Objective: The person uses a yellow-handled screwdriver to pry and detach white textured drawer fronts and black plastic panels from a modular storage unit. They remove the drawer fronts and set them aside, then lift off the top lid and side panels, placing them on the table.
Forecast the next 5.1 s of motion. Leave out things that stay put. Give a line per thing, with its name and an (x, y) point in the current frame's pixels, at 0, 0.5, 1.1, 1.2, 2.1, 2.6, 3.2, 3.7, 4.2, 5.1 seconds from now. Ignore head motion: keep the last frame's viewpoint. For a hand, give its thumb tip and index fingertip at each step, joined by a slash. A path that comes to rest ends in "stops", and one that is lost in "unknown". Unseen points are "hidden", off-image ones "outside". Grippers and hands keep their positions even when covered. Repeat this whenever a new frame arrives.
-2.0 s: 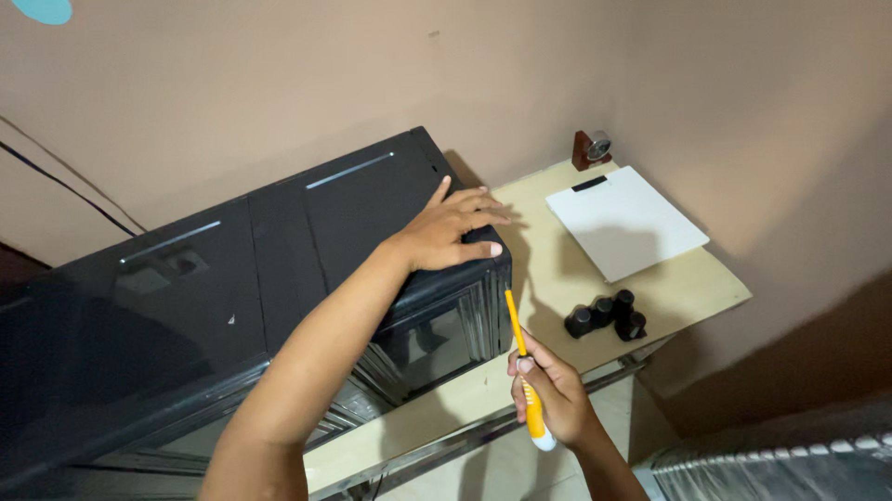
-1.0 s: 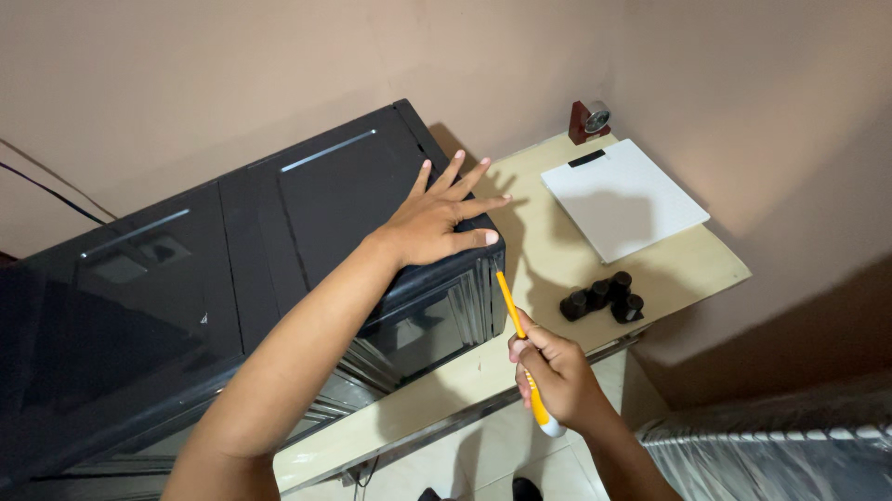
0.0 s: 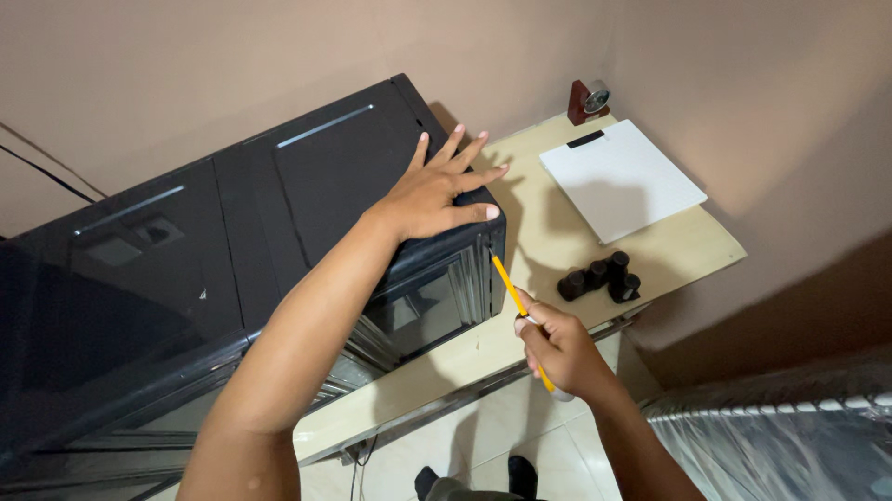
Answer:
yellow-handled screwdriver: (531, 328) (533, 337) (533, 362) (532, 352) (523, 321) (521, 316) (560, 349) (590, 309) (551, 137) (433, 6)
left hand: (498, 217)/(505, 175) (495, 215)/(501, 180) (496, 211)/(501, 173) (494, 210)/(499, 175) (493, 212)/(499, 177) (493, 216)/(500, 178) (497, 210)/(496, 159) (509, 213)/(500, 156) (508, 216)/(486, 151) (515, 214)/(469, 142)
right hand: (521, 328)/(511, 289) (528, 337)/(512, 304) (529, 358)/(514, 331) (528, 348)/(511, 319) (519, 321)/(506, 290) (512, 322)/(512, 282) (559, 329)/(548, 323) (591, 345)/(593, 312) (580, 147)/(609, 127) (438, 3)/outside

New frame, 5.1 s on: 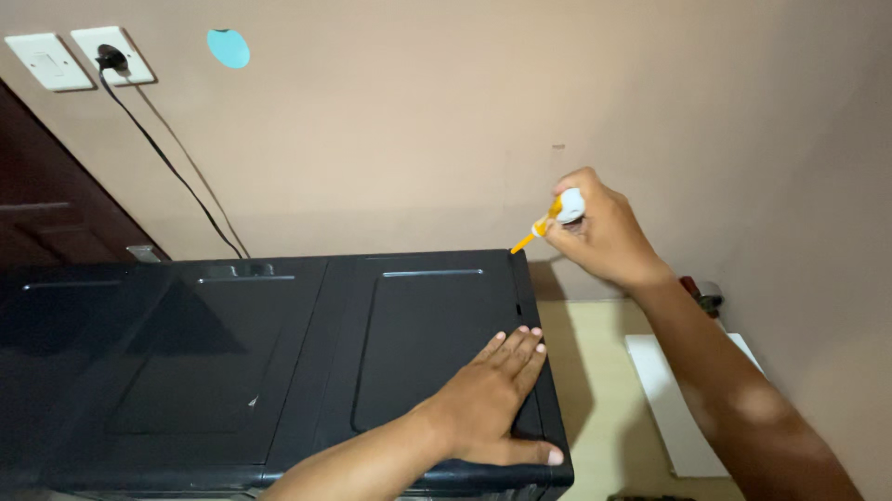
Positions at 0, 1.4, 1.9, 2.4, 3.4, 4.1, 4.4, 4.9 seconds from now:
yellow-handled screwdriver: (545, 224) (576, 370) (530, 341) (443, 333) (561, 321) outside outside outside
left hand: (554, 458)/(535, 346) (527, 457)/(514, 335) (529, 452)/(513, 329) (523, 458)/(523, 337) (534, 459)/(516, 333) (526, 458)/(551, 406) (530, 460)/(561, 398) (538, 456)/(564, 395)
right hand: (551, 224)/(559, 193) (590, 366)/(612, 333) (529, 342)/(539, 304) (466, 352)/(439, 326) (555, 285)/(594, 273) outside outside outside

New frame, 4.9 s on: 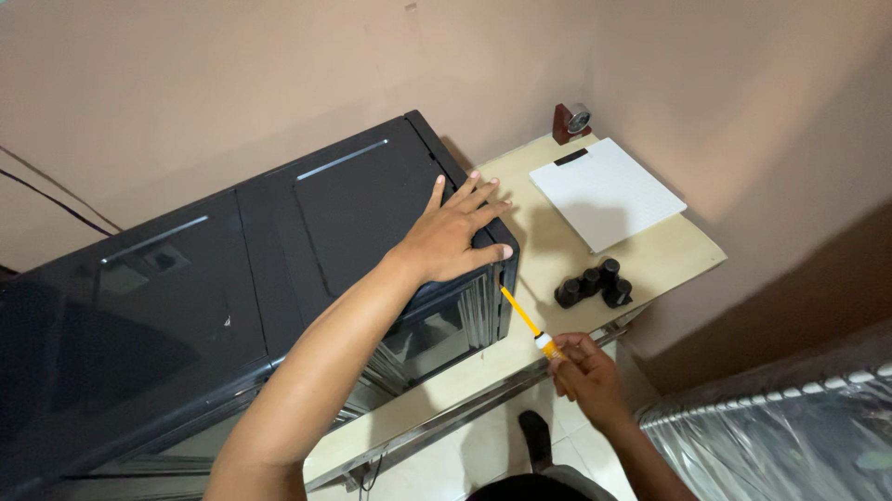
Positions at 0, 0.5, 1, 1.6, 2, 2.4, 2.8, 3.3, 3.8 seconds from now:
yellow-handled screwdriver: (544, 341) (553, 365) (533, 371) (527, 363) (541, 350) (549, 378) (567, 350) (546, 297) (528, 306)
black plastic modular storage unit: (213, 334) (213, 334) (213, 334) (213, 334) (213, 334) (213, 334) (213, 334) (196, 356) (192, 362)
left hand: (508, 253)/(509, 205) (509, 254)/(508, 211) (514, 256)/(506, 201) (519, 258)/(498, 199) (519, 258)/(499, 200) (521, 259)/(497, 197) (508, 286)/(461, 227) (325, 383)/(250, 396) (294, 373)/(231, 362)
right hand: (555, 358)/(553, 341) (568, 383)/(565, 371) (540, 380)/(534, 379) (533, 372)/(530, 367) (549, 359)/(548, 350) (553, 384)/(550, 390) (552, 361)/(557, 365) (520, 307)/(524, 290) (507, 312)/(515, 314)

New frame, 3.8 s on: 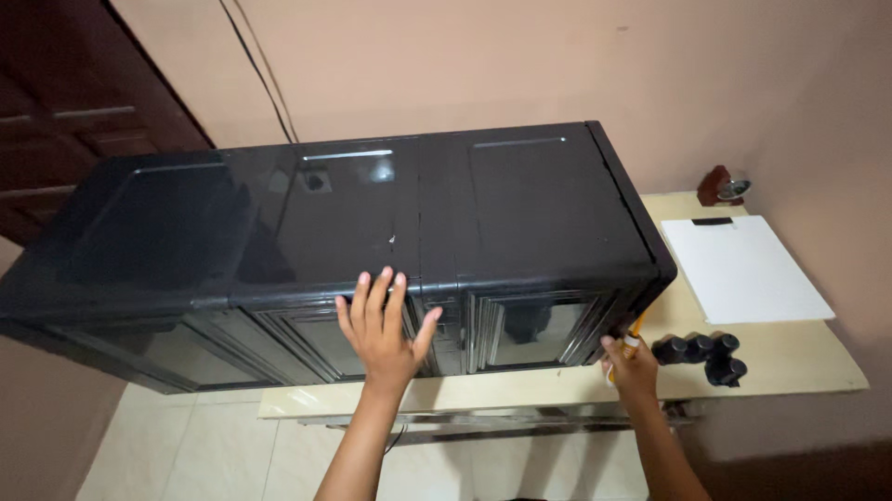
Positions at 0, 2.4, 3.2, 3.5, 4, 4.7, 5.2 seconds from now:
yellow-handled screwdriver: (630, 341) hidden (669, 271) (660, 254) (649, 228) (711, 267) (733, 366)
black plastic modular storage unit: (334, 274) (409, 273) (318, 280) (332, 274) (349, 266) (353, 275) (353, 275)
black plastic end panel (lid): (634, 220) hidden (628, 251) (633, 256) (631, 241) stops
left hand: (437, 309)/(400, 278) (63, 338)/(61, 348) (52, 229)/(50, 250) (87, 216)/(76, 241) (132, 195)/(113, 228) (373, 198)/(358, 160) (657, 316)/(665, 279)

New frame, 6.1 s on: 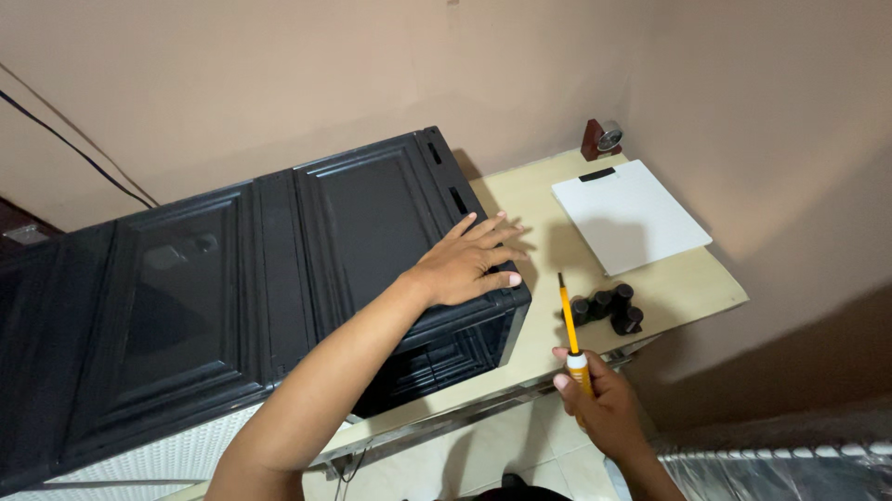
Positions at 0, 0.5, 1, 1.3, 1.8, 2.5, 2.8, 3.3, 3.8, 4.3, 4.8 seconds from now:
yellow-handled screwdriver: (576, 359) (539, 315) (542, 314) (542, 316) (545, 314) (523, 348) (525, 346) (532, 343) (533, 345) (534, 349) (570, 328)
black plastic end panel (lid): (481, 216) (481, 216) (485, 220) (485, 222) (489, 222) (493, 218) (495, 218) (498, 219) (497, 220) (498, 222) (497, 230)
left hand: (517, 283)/(526, 261) (517, 282)/(526, 257) (523, 283)/(534, 237) (523, 282)/(534, 238) (523, 283)/(534, 237) (524, 277)/(532, 237) (526, 277)/(533, 239) (527, 276)/(533, 239) (528, 276)/(535, 236) (530, 279)/(535, 232) (535, 288)/(536, 236)
right hand: (559, 380)/(556, 360) (502, 324)/(521, 317) (507, 322)/(521, 319) (508, 322)/(523, 321) (508, 322)/(527, 321) (497, 358)/(507, 346) (501, 359)/(510, 352) (509, 356)/(516, 348) (509, 357)/(516, 347) (510, 358)/(518, 348) (530, 335)/(554, 312)

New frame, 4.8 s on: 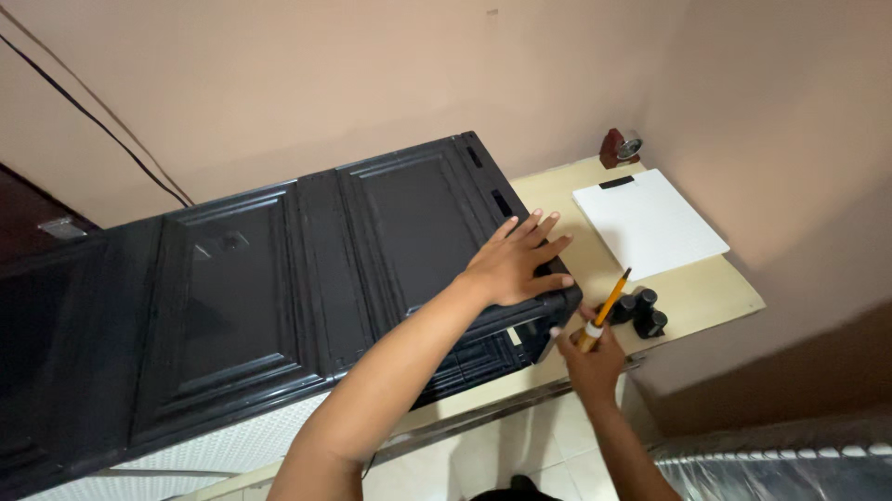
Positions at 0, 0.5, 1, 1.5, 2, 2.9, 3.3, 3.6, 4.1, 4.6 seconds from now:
yellow-handled screwdriver: (595, 327) (596, 313) (606, 309) (614, 308) (633, 292) (636, 280) (646, 257) (641, 251) (656, 176) (667, 125)
black plastic end panel (lid): (528, 230) (530, 235) (534, 240) (534, 242) (541, 240) (544, 229) (544, 221) (541, 219) (552, 190) (562, 166)
left hand: (570, 285)/(569, 235) (571, 290)/(564, 232) (468, 165)/(439, 129) (469, 148)/(462, 129) (465, 151)/(463, 129) (500, 166)/(483, 128) (548, 308)/(527, 245) (599, 382)/(603, 338) (573, 312)/(545, 276) (549, 301)/(514, 275)
right hand: (556, 333)/(579, 311) (562, 321)/(579, 304) (568, 322)/(585, 305) (580, 322)/(595, 302) (596, 304)/(611, 288) (603, 291)/(619, 272) (612, 273)/(624, 253) (605, 265)/(622, 260) (624, 190)/(635, 191) (642, 141)/(653, 141)

